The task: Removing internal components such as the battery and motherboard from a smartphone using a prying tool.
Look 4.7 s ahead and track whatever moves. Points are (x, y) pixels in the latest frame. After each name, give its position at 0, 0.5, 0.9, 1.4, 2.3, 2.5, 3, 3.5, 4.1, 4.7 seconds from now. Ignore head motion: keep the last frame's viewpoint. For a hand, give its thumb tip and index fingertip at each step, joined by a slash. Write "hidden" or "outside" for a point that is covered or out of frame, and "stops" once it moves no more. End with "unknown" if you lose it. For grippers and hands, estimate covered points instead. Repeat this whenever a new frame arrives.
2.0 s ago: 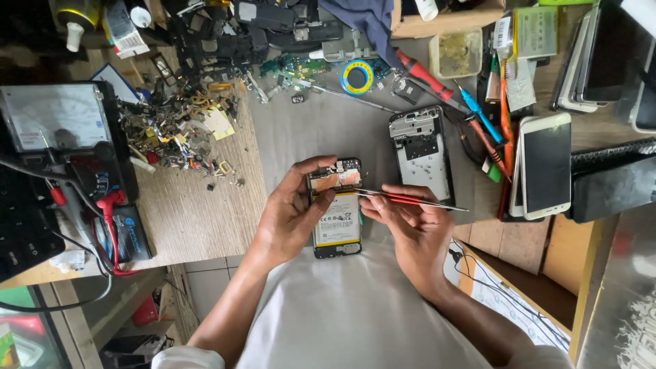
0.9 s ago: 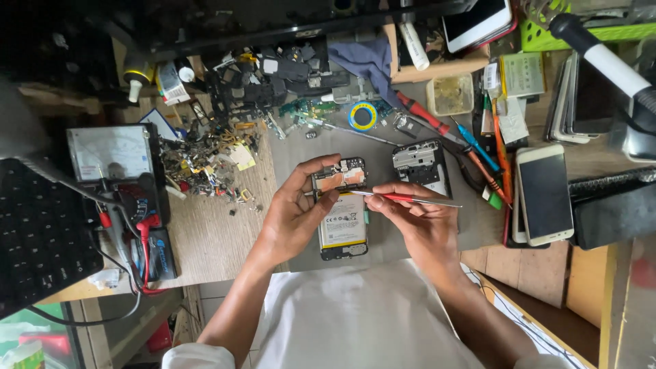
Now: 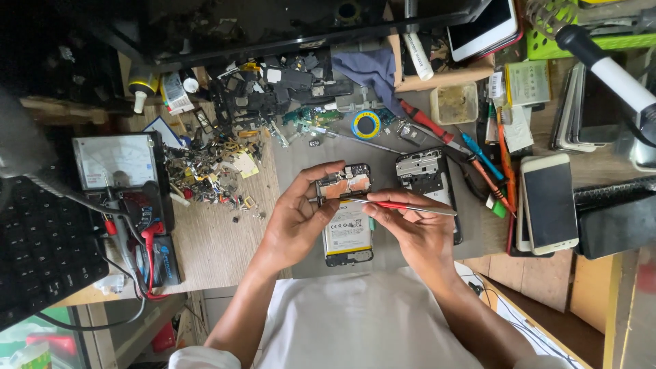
opened smartphone with exposed battery and motherboard: (346, 216) (344, 223) (350, 233) (347, 232) (347, 235) stops
metal tweezers with red grip: (400, 206) (400, 213) (434, 194) (419, 184) (410, 188) (410, 190) (411, 186) (404, 184) (403, 184) (401, 190)
left hand: (330, 207)/(337, 170) (328, 212)/(331, 162) (338, 220)/(343, 170) (337, 219)/(343, 173) (336, 219)/(351, 185) (337, 218)/(352, 184) (334, 220)/(351, 190) (331, 219)/(348, 190) (342, 216)/(355, 191) (343, 216)/(350, 192)
right hand: (369, 210)/(370, 198) (373, 219)/(374, 208) (392, 197)/(393, 167) (374, 195)/(374, 183) (372, 193)/(370, 186) (373, 195)/(371, 188) (375, 201)/(371, 194) (370, 200)/(376, 194) (366, 201)/(380, 198) (364, 206)/(367, 191)

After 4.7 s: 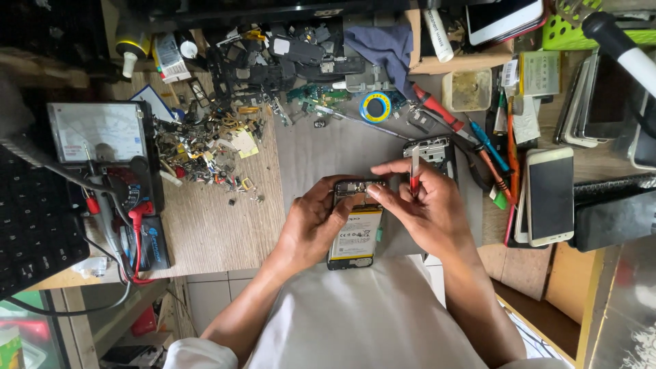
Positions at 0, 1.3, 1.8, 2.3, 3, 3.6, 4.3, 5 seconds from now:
opened smartphone with exposed battery and motherboard: (356, 223) (353, 211) (347, 208) stops
metal tweezers with red grip: (414, 176) (419, 174) (430, 176) (428, 180) (427, 172) (412, 168) (410, 165) (417, 158)
left hand: (354, 200)/(361, 176) (352, 190)/(353, 164) (342, 184)/(332, 162) (375, 215)/(327, 159) (369, 202)/(325, 163) (373, 204)/(326, 159) (373, 204)/(325, 157) (372, 197)/(322, 155)
right hand: (375, 191)/(378, 176) (377, 192)/(381, 174) (388, 186)/(385, 168) (389, 195)/(385, 172) (384, 192)/(381, 167) (381, 181)/(377, 176) (379, 181)/(376, 175) (380, 184)/(378, 159)

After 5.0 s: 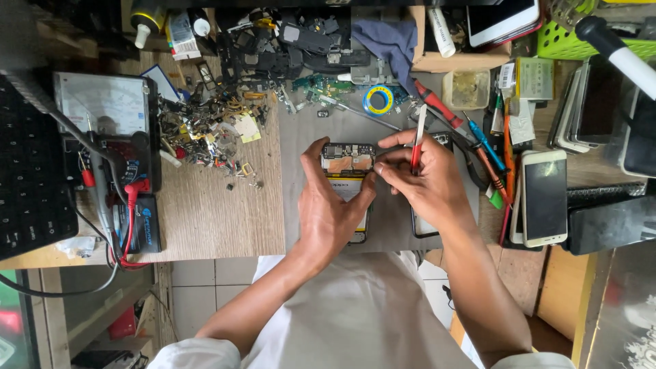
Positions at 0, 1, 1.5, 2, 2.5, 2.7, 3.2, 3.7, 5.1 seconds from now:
metal tweezers with red grip: (417, 147) (412, 141) (406, 137) (415, 137) (433, 126) (426, 180) (411, 238) (414, 238) (397, 218)
left hand: (372, 182)/(324, 139) (371, 182)/(322, 141) (370, 179)/(320, 138) (372, 181)/(319, 141) (358, 204)/(321, 147) (355, 206)/(333, 148) (355, 206)/(359, 188) (353, 207)/(365, 190) (353, 204)/(371, 189)
right hand: (381, 171)/(379, 147) (380, 171)/(376, 144) (374, 169)/(372, 144) (382, 170)/(378, 140) (403, 140)/(397, 136) (430, 176)/(404, 169) (400, 243)/(405, 226) (416, 247)/(412, 230) (397, 222)/(392, 209)

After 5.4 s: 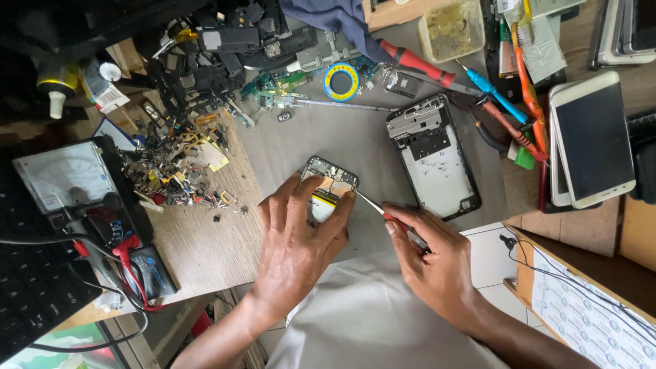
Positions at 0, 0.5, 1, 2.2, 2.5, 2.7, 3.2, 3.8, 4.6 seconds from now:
metal tweezers with red grip: (392, 219) (390, 219) (388, 217) (392, 219) (392, 220) (393, 220) (392, 218) (409, 180) (373, 151)
left hand: (329, 216)/(352, 195) (328, 217)/(350, 196) (342, 217)/(348, 189) (343, 217)/(352, 189) (346, 221)/(352, 189) (343, 220)/(353, 191) (341, 219)/(354, 191) (335, 213)/(346, 195) (313, 222)/(346, 194)
right hand: (393, 226)/(383, 210) (393, 224)/(383, 209) (392, 224)/(382, 210) (395, 224)/(384, 211) (396, 224)/(385, 212) (396, 224)/(386, 211) (395, 222)/(385, 210) (389, 198)/(385, 183) (361, 186)/(369, 179)

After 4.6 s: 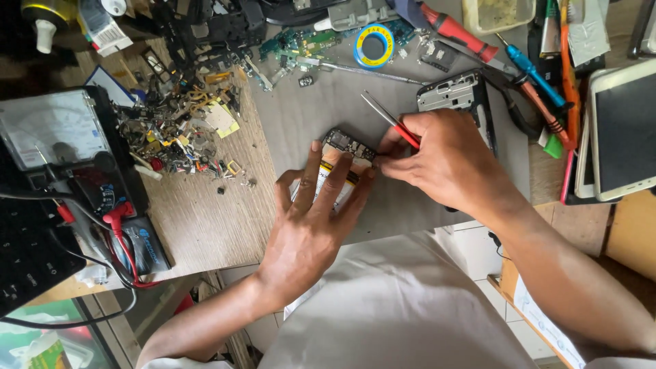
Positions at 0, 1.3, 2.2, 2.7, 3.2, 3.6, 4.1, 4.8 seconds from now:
metal tweezers with red grip: (398, 127) (381, 120) (379, 116) (380, 115) (377, 118) (382, 115) (379, 118) (469, 152)
left hand: (331, 198)/(370, 170) (353, 190)/(372, 179) (362, 194)/(374, 178) (360, 193)/(374, 177) (359, 189)/(375, 179) (349, 193)/(376, 176) (360, 191)/(371, 176) (344, 192)/(369, 171)
right hand: (381, 165)/(391, 158) (383, 171)/(398, 164) (382, 168)/(398, 162) (380, 169)/(396, 162) (381, 175)/(408, 150) (381, 165)/(394, 160) (382, 170)/(396, 161) (456, 165)/(458, 134)

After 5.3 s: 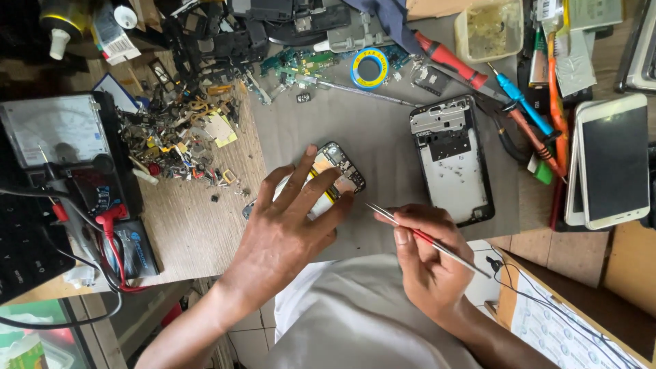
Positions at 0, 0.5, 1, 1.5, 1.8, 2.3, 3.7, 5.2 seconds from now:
metal tweezers with red grip: (425, 238) (413, 228) (412, 222) (415, 226) (415, 225) (407, 239) (376, 199) (379, 152)
left hand: (324, 209)/(346, 199) (334, 209)/(348, 199) (331, 207)/(348, 196) (333, 206)/(348, 196) (335, 206)/(350, 194) (334, 205)/(351, 194) (309, 206)/(353, 196) (308, 208)/(343, 194)
right hand: (403, 233)/(402, 218) (390, 217)/(389, 206) (391, 214)/(386, 201) (393, 215)/(388, 204) (393, 215)/(386, 205) (386, 217)/(380, 209) (375, 197)/(362, 197) (377, 185)/(382, 183)

